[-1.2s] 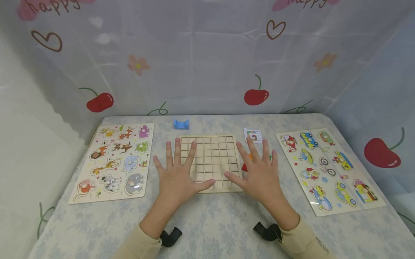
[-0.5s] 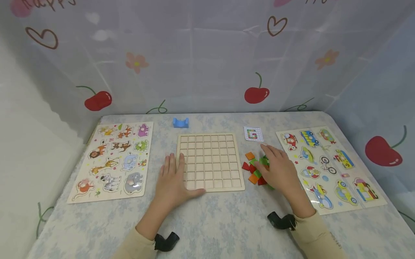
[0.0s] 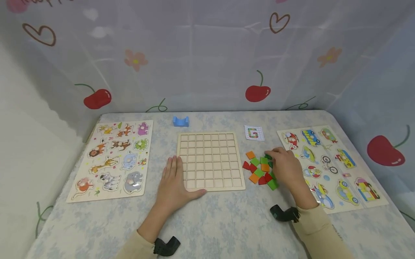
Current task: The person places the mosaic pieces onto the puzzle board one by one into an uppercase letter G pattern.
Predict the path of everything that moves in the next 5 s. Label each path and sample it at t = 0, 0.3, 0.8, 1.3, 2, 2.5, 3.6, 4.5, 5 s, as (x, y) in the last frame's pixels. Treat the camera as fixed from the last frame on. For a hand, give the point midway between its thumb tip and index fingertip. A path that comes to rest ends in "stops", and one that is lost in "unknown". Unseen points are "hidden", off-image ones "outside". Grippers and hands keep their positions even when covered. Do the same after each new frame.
dark green quarter-round tile: (268, 157) (270, 157) (269, 152) (229, 144) (215, 140) stops
orange square tile: (251, 155) (251, 155) (251, 155) (251, 155) (251, 155) (251, 155) (249, 154) (238, 145) (213, 139)
right hand: (271, 158) (271, 158) (269, 154) (230, 144) (216, 142) (216, 143) (250, 151) (238, 144) (214, 138)

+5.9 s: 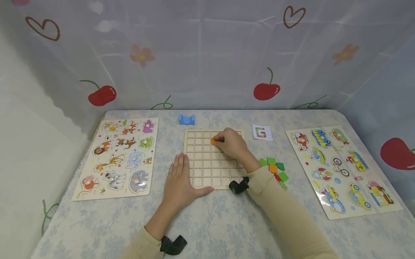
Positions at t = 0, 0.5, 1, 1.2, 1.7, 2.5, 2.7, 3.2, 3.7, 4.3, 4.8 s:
light green square tile: (263, 162) (263, 162) (263, 162) (263, 162) (260, 161) (256, 154) (243, 145) (215, 139) (207, 140) stops
right hand: (215, 141) (237, 143) (263, 160) (263, 162) (261, 161) (257, 153) (244, 145) (216, 139) (208, 140) stops

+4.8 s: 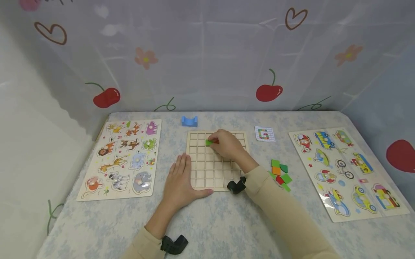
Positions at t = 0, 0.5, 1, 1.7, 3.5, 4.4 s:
dark green quarter-round tile: (284, 168) (284, 168) (284, 168) (283, 167) (233, 142) (205, 140)
right hand: (211, 143) (240, 150) (278, 161) (283, 168) (235, 141) (206, 139)

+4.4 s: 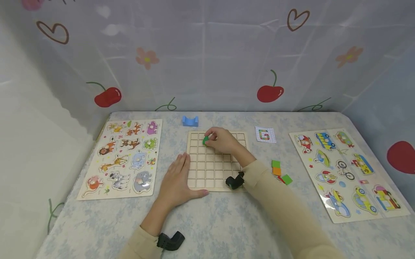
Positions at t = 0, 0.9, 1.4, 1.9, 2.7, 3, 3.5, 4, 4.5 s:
light green square tile: (276, 164) (276, 164) (276, 164) (276, 164) (276, 163) (275, 163) (257, 154) (221, 150) (204, 149)
right hand: (206, 139) (202, 142) (204, 142) (236, 147) (276, 164) (277, 164) (259, 155) (223, 149) (206, 149)

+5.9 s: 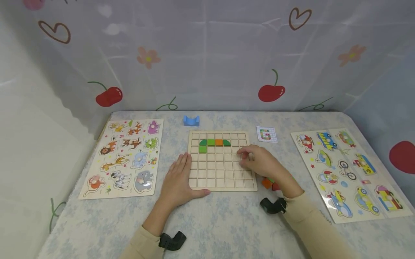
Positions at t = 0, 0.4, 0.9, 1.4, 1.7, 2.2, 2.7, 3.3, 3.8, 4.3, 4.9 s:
orange square tile: hidden hidden (277, 171) (265, 162) (243, 157) (213, 156) (203, 156) stops
right hand: (240, 158) (272, 163) (278, 171) (266, 162) (244, 156) (214, 156) (204, 156) (204, 157) (224, 161) (264, 169) (273, 173)

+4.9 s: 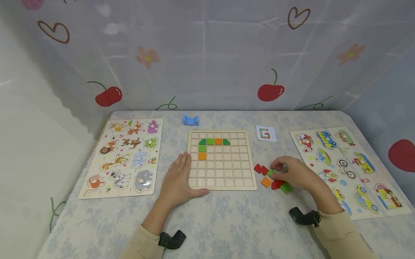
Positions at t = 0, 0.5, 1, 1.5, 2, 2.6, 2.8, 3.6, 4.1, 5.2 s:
light green square tile: (272, 174) (273, 169) (261, 161) (222, 164) (204, 164) stops
red mosaic tile: (265, 170) (265, 170) (265, 170) (265, 170) (265, 170) (265, 170) (265, 170) (265, 170) (265, 170) (262, 163)
right hand: (272, 172) (274, 169) (261, 161) (223, 163) (204, 164) (202, 164) (203, 165) (243, 166) (265, 167) (263, 164)

